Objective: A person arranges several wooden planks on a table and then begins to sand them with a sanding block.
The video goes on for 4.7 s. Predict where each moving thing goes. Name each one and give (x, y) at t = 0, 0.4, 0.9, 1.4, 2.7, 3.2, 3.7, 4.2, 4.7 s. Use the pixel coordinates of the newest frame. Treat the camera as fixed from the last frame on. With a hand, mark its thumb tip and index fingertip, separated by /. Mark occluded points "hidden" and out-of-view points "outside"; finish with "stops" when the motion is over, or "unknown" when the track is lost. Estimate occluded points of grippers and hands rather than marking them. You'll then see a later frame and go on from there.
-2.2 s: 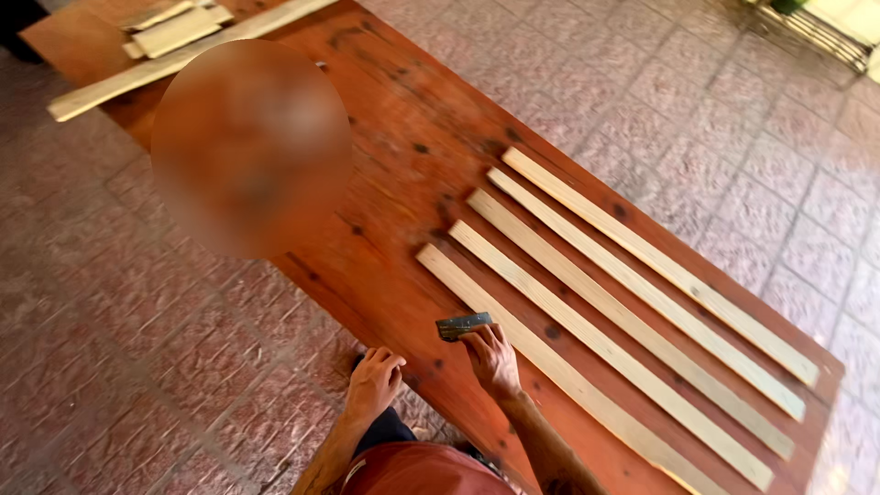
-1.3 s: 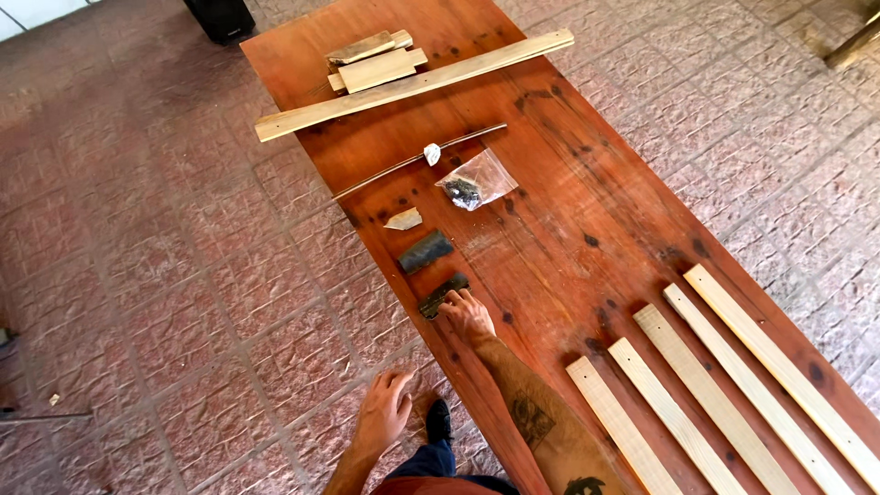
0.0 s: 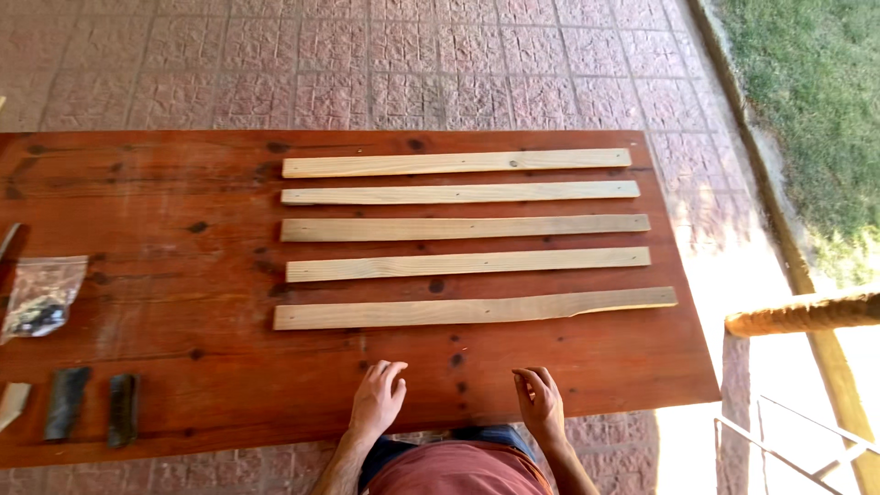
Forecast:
wooden plank with a curved edge: (478, 311) (478, 311) (456, 311) (467, 283) (463, 249) (463, 256) (465, 257) (463, 260) (464, 224)
brownish wooden plank: (467, 227) (467, 227) (467, 227) (467, 227) hidden (466, 250) (468, 250) (466, 252) hidden
pale narrow wooden plank: (462, 193) (462, 193) (462, 193) (462, 193) (462, 193) (462, 193) (462, 193) (462, 193) (467, 211)
left hand: (401, 381)/(406, 366) (424, 351)/(425, 337) (367, 326)/(373, 303) (358, 291)/(369, 271) (356, 238)/(365, 217) (357, 241)/(368, 220) (356, 241)/(367, 221) (356, 244)/(368, 222) (361, 207)/(368, 185)
right hand: (519, 378)/(513, 372) (595, 321)/(593, 318) (595, 315)/(581, 288) (596, 281)/(586, 256) (561, 238)/(557, 220) (559, 241)/(549, 223) (559, 240)/(552, 222) (558, 241)/(551, 224) (556, 208)/(550, 189)

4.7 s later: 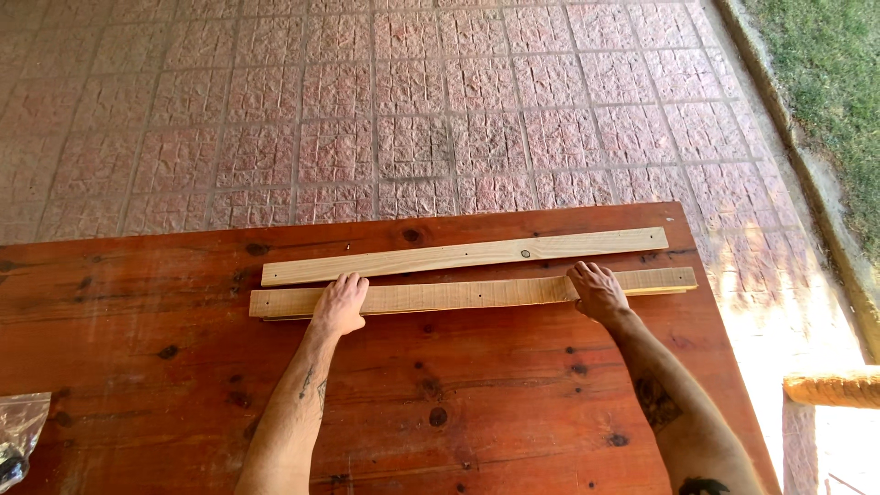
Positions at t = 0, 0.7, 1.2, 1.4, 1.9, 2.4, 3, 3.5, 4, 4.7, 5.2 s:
wooden plank with a curved edge: (477, 294) (476, 294) (478, 252) (477, 251) (476, 254) (475, 265) (502, 449) outside (367, 455) (201, 380) (192, 371)
left hand: (353, 316)/(361, 289) (355, 319)/(363, 292) (359, 281)/(363, 252) (361, 279)/(365, 249) (359, 282)/(366, 251) (355, 292)/(362, 265) outside/(359, 469) outside outside outside outside
right hand: (581, 304)/(574, 281) (574, 306)/(565, 277) (576, 260)/(568, 231) (574, 258)/(562, 227) (573, 265)/(559, 237) (572, 273)/(562, 244) (615, 436)/(598, 398) (622, 467)/(596, 442) (421, 335)/(383, 333) (236, 278)/(184, 284) (211, 267)/(190, 278)

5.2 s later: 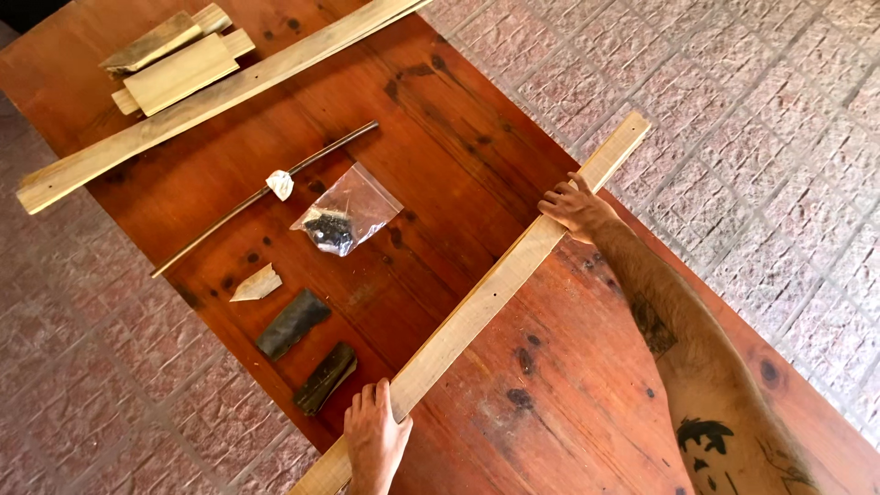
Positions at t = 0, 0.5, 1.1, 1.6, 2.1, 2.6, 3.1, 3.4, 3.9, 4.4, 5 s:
wooden plank with a curved edge: (492, 294) (490, 298) (449, 317) stops
left hand: (407, 415)/(382, 380) (412, 414)/(381, 379) outside outside outside outside outside outside outside outside outside
right hand: (569, 220)/(546, 213) (564, 228)/(542, 213) (598, 489)/(589, 472) outside outside outside outside outside outside outside outside

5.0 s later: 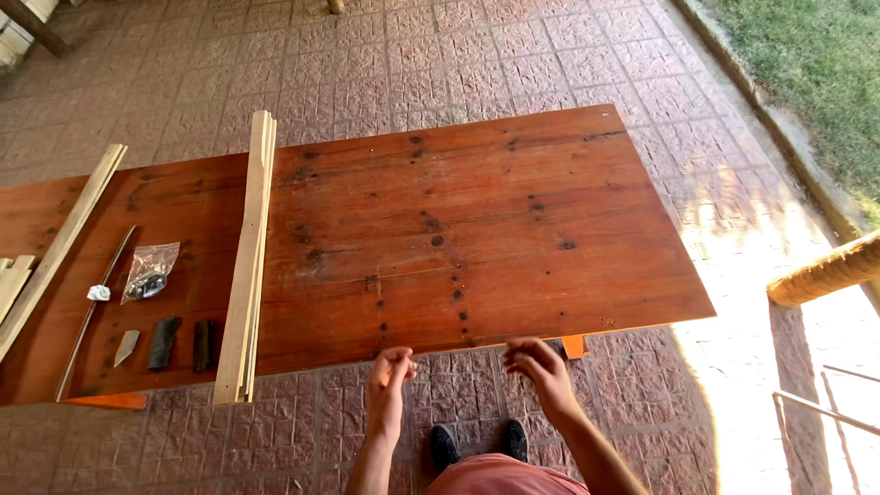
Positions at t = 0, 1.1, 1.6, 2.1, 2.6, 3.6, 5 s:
left hand: (405, 358)/(411, 354) (427, 263)/(410, 233) (440, 264)/(418, 227) (431, 296)/(426, 272) (397, 406)/(396, 418) (355, 326)/(359, 329) (264, 306)/(237, 298)
right hand: (515, 358)/(509, 349) (485, 256)/(500, 230) (479, 261)/(502, 227) (480, 296)/(473, 283) (481, 402)/(492, 419) (406, 296)/(417, 310) (269, 221)/(253, 222)

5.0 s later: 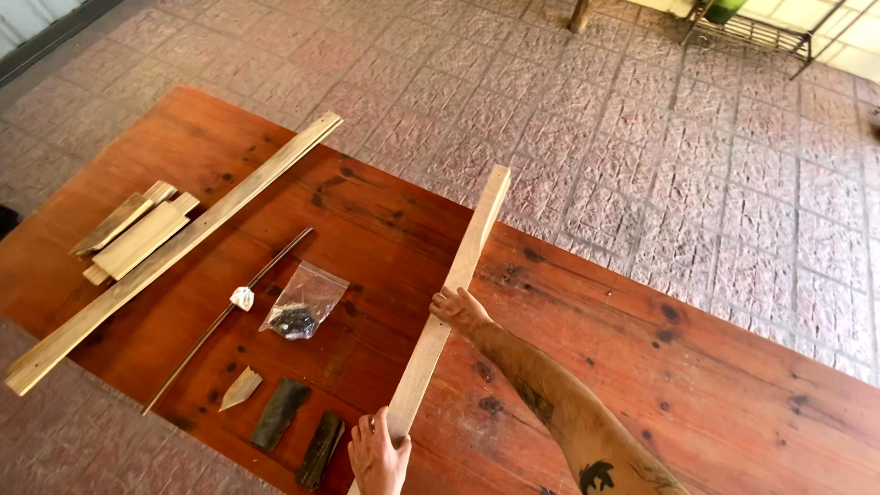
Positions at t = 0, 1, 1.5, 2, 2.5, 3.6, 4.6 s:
wooden plank with a curved edge: (433, 337) outside (734, 470) (712, 371) (708, 367) (719, 364) (719, 364)
left hand: (407, 439)/(385, 410) outside (611, 440)/(628, 413) (606, 346)/(620, 325) (607, 336)/(621, 318) (649, 372)/(655, 341) outside
right hand: (456, 318)/(438, 309) outside outside/(747, 463) (724, 395)/(729, 367) (721, 390)/(724, 363) (737, 408)/(737, 392) outside

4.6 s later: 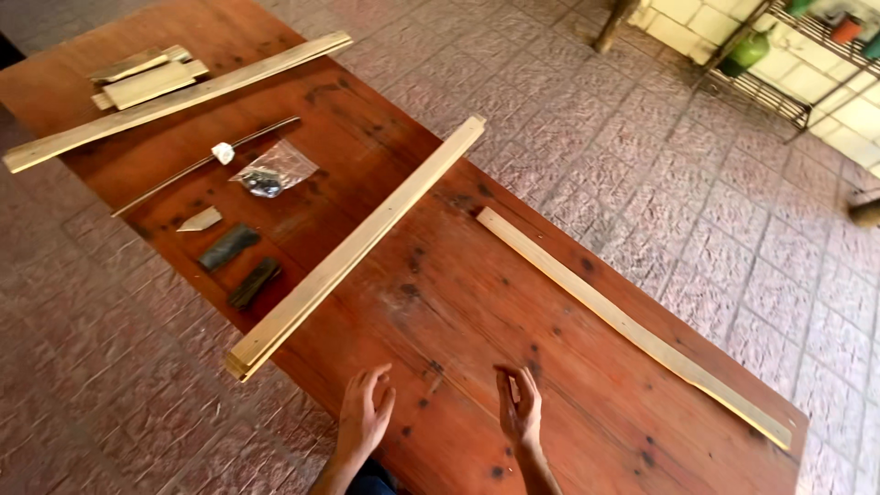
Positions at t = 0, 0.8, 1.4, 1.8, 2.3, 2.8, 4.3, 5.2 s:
pale wooden plank: (362, 239) (398, 257) (406, 254) (461, 344) (525, 440) (571, 372) (570, 355) (573, 355)
left hand: (390, 389)/(391, 365) (343, 271)/(332, 241) (346, 280)/(335, 251) (381, 366)/(386, 334) (470, 423)/(488, 394) (525, 326)/(540, 309) (529, 310)/(542, 292) (530, 308)/(543, 291)
right hand: (503, 374)/(494, 369) (416, 207)/(393, 190) (430, 215)/(403, 199) (510, 335)/(494, 305) (585, 489)/(597, 454) (617, 399)/(628, 374) (615, 374)/(620, 351) (618, 374)/(623, 351)

